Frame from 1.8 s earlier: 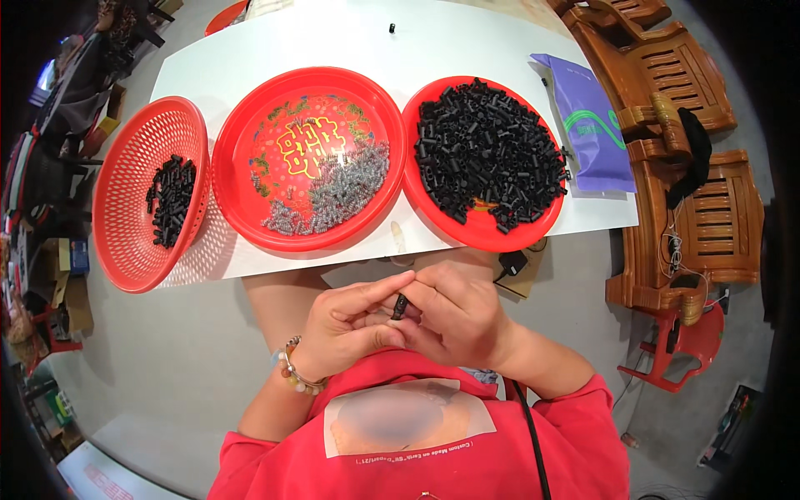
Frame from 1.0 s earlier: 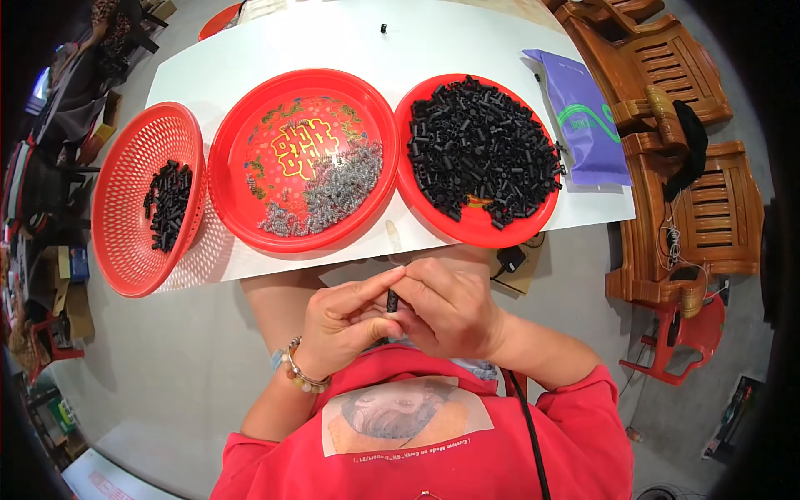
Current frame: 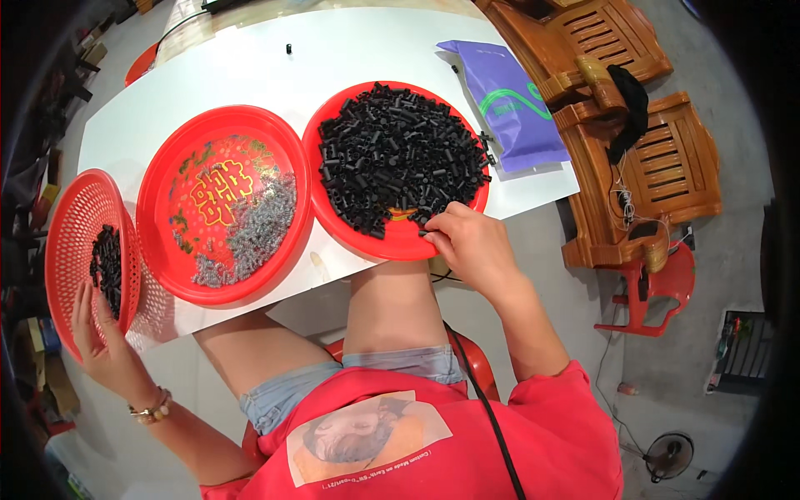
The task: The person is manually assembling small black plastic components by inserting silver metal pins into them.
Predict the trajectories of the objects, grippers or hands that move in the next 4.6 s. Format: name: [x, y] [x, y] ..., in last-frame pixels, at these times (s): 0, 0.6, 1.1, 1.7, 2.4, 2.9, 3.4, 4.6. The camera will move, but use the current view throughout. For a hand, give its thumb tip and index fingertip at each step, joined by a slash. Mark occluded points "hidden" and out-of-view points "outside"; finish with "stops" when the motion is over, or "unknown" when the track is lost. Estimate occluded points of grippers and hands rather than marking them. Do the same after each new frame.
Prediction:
small black plastic tube: [424, 232] [325, 289] [246, 318] [238, 315] [223, 312] [219, 309] [244, 300] [296, 300]
left hand: [100, 300]/[90, 283] [327, 300]/[329, 280] [234, 316]/[241, 299] [226, 313]/[235, 298] [209, 312]/[216, 299] [206, 310]/[212, 295] [230, 307]/[231, 288] [281, 305]/[292, 282]
right hand: [433, 233]/[436, 228] [343, 293]/[334, 283] [242, 251]/[239, 244] [245, 256]/[244, 249] [243, 257]/[245, 251] [239, 270]/[236, 262] [249, 311]/[251, 303] [405, 241]/[406, 235]

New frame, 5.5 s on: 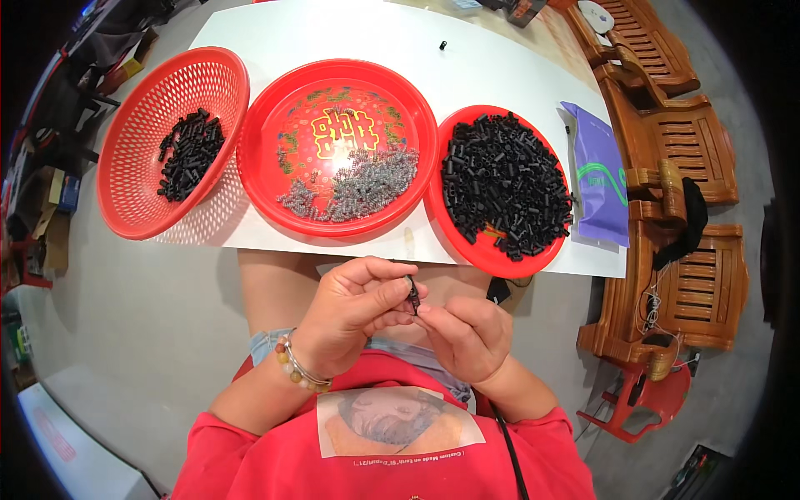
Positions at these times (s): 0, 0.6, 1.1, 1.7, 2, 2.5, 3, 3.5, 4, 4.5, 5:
small black plastic tube: [411, 286] [402, 284] [402, 301] [390, 319] hidden hidden hidden hidden hidden hidden hidden
small black plastic tube: [416, 304] [408, 311] [402, 317] [388, 331] hidden hidden hidden hidden hidden hidden hidden
small black plastic tube: hidden hidden hidden hidden hidden [497, 244] [408, 270] [323, 263] [309, 253] hidden hidden
left hand: [395, 284]/[410, 269] [397, 288]/[405, 270] [399, 301]/[395, 244] [379, 317]/[396, 247] [175, 182]/[179, 165] [184, 164]/[184, 145] [404, 281]/[408, 259] [315, 256]/[327, 248] [298, 248]/[310, 237] [315, 240]/[322, 219] [319, 219]/[333, 201]
right hand: [425, 316]/[425, 306] [411, 311]/[415, 305] [402, 323]/[413, 284] [397, 338]/[401, 297] [482, 264]/[486, 246] [502, 252]/[507, 244] [419, 278]/[426, 263] [346, 209]/[347, 203] [342, 198]/[342, 192] [350, 212]/[350, 205] [353, 200]/[350, 196]

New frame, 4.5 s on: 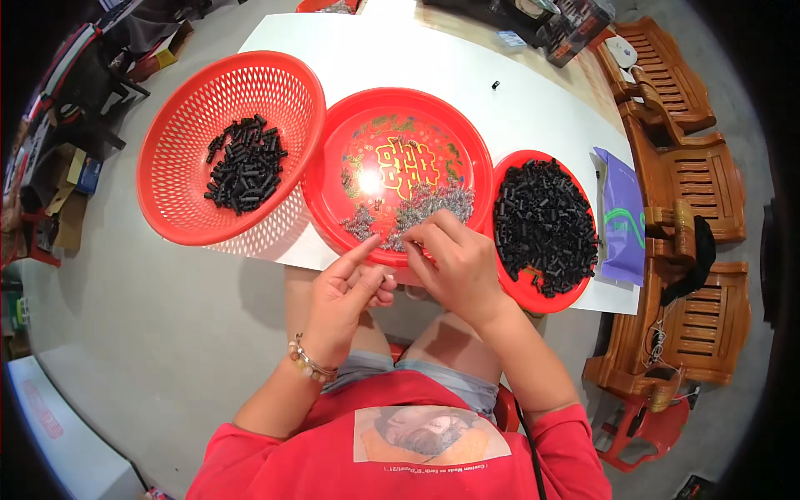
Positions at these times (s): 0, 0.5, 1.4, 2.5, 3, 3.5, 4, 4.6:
small black plastic tube: hidden hidden hidden [342, 248] [343, 248] [360, 240] [344, 242] [371, 249]
left hand: [376, 266]/[380, 246] [385, 248]/[395, 230] [377, 241]/[386, 236] [332, 243]/[337, 234] [334, 244]/[337, 234] [349, 236]/[354, 228] [333, 239]/[339, 230] [355, 249]/[365, 234]
right hand: [414, 244]/[416, 238] [416, 233]/[416, 229] [401, 241]/[399, 238] [393, 235]/[394, 230] [392, 237]/[397, 230] [405, 232]/[411, 229] [390, 208]/[395, 202] [392, 263]/[403, 252]

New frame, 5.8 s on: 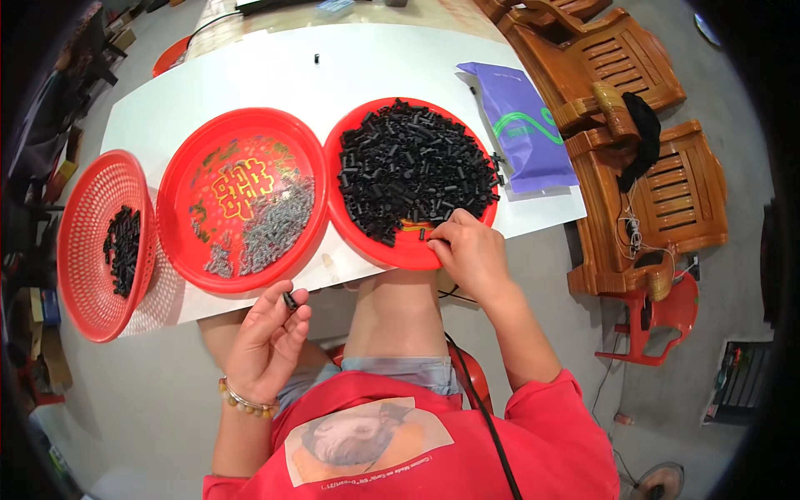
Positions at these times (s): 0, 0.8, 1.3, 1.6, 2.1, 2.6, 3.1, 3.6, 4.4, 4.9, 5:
small black plastic tube: [290, 301] [305, 297] [312, 303] [313, 302] [314, 304] [320, 317] [331, 318] stops
small black plastic tube: hidden [318, 307] [322, 312] [322, 312] [321, 313] [325, 333] stops
left hand: [273, 302]/[283, 280] [289, 300]/[295, 281] [297, 307]/[304, 286] [298, 306]/[303, 286] [297, 308]/[303, 289] [306, 319]/[299, 263] [321, 354]/[320, 275] [355, 362]/[328, 285] [311, 326]/[319, 275] [320, 344]/[326, 279] [330, 361]/[329, 286]
right hand: [435, 242]/[439, 237] [322, 321]/[329, 309] [324, 325]/[331, 316] [319, 324]/[332, 315] [316, 330]/[333, 319] [317, 341]/[319, 294] [321, 345]/[322, 300] [316, 352]/[320, 301] [315, 354]/[312, 305] [318, 344]/[315, 311] [323, 339]/[320, 309]

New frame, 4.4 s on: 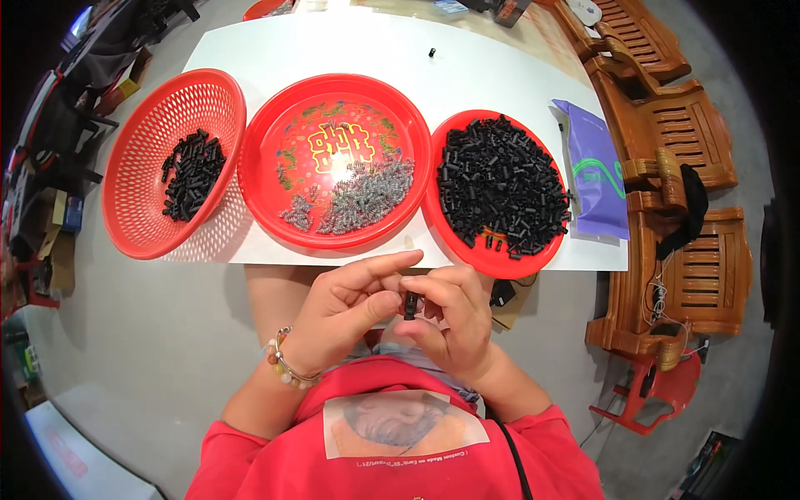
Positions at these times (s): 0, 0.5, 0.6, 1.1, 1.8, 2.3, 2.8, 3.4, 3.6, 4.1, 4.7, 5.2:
small black plastic tube: hidden hidden hidden hidden [495, 246] [495, 242] [515, 245] hidden hidden hidden hidden hidden
small black plastic tube: [489, 242] [489, 242] [489, 242] [489, 242] [489, 242] [489, 242] [489, 242] [480, 240] [465, 253] [369, 285] [305, 260] [304, 251]
left hand: [395, 299]/[411, 253] [401, 318]/[418, 259] [408, 336]/[421, 265] [407, 334]/[417, 253] [170, 197]/[172, 182] [360, 280]/[364, 269] [407, 288]/[411, 275] [404, 297]/[408, 286] [410, 295]/[413, 281] [366, 292]/[368, 274] [298, 263]/[302, 249] [283, 249]/[293, 238]
right hand: [391, 327]/[408, 278] [394, 318]/[408, 285] [399, 315]/[412, 284] [400, 310]/[411, 275] [508, 251]/[510, 246] [492, 256]/[499, 247] [526, 257]/[509, 237] [489, 246]/[493, 245] [476, 261]/[482, 253] [379, 290]/[379, 277] [339, 209]/[339, 206] [320, 243]/[320, 236]

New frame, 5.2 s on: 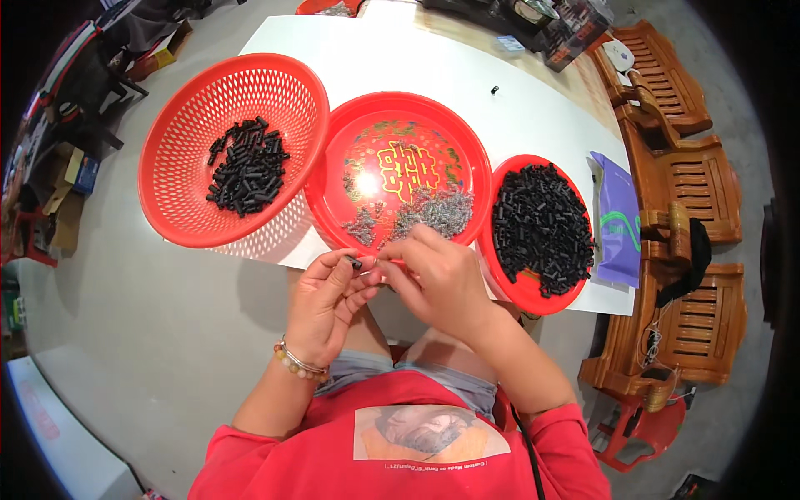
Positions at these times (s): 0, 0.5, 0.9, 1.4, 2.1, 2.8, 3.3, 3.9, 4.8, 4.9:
small black plastic tube: hidden hidden hidden [476, 315] [467, 311] [456, 314] [456, 315] [450, 316] [447, 348] [447, 351]
small black plastic tube: [356, 264] [401, 279] [405, 281] [453, 304] [458, 310] [452, 304] [448, 300] [453, 307] [458, 337] [459, 340]
silver metal pin: [368, 271] [405, 282] [403, 281] [447, 303] [453, 309] hidden hidden hidden hidden hidden
left hand: [344, 260]/[353, 250] [381, 275]/[390, 264] [383, 275]/[394, 268] [433, 297]/[443, 291] [436, 299]/[450, 297] [444, 301]/[456, 293] [432, 295]/[443, 287] [434, 300]/[447, 295] [445, 331]/[459, 324] [444, 334]/[461, 328]
right hand: [389, 262]/[391, 255] [418, 291]/[422, 278] [470, 290]/[451, 258] [471, 322]/[478, 295] [469, 318]/[476, 303] [462, 324]/[466, 301] [458, 327]/[467, 310] [458, 330]/[465, 323] [447, 355]/[457, 313] [447, 357]/[458, 323]

